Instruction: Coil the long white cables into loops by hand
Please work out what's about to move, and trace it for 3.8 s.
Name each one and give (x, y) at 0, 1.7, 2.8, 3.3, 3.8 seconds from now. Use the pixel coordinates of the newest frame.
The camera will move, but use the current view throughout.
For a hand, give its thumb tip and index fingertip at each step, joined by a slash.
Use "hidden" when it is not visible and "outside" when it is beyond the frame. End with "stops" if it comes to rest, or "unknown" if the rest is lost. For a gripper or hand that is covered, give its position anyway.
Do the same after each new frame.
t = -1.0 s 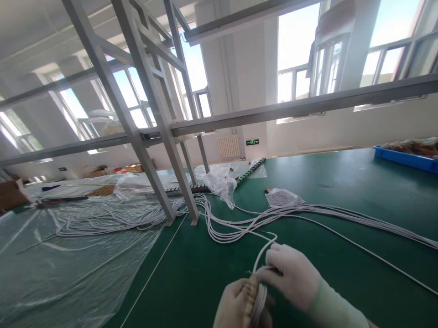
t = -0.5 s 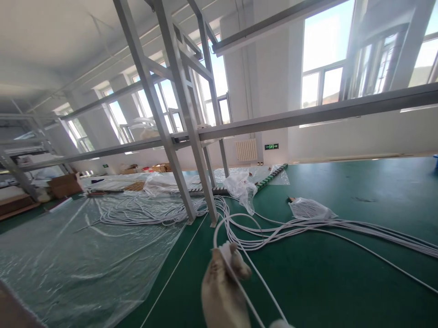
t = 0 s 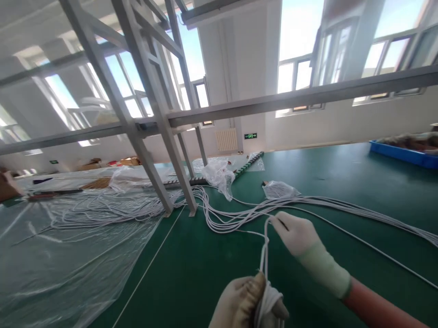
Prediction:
coiled white cable: (268, 303) (245, 297) (243, 279) (239, 289) (238, 274)
right hand: (274, 219)/(276, 232) (260, 263)/(274, 262) (245, 288)/(246, 283) (260, 255)/(266, 260) (249, 299)/(253, 299)

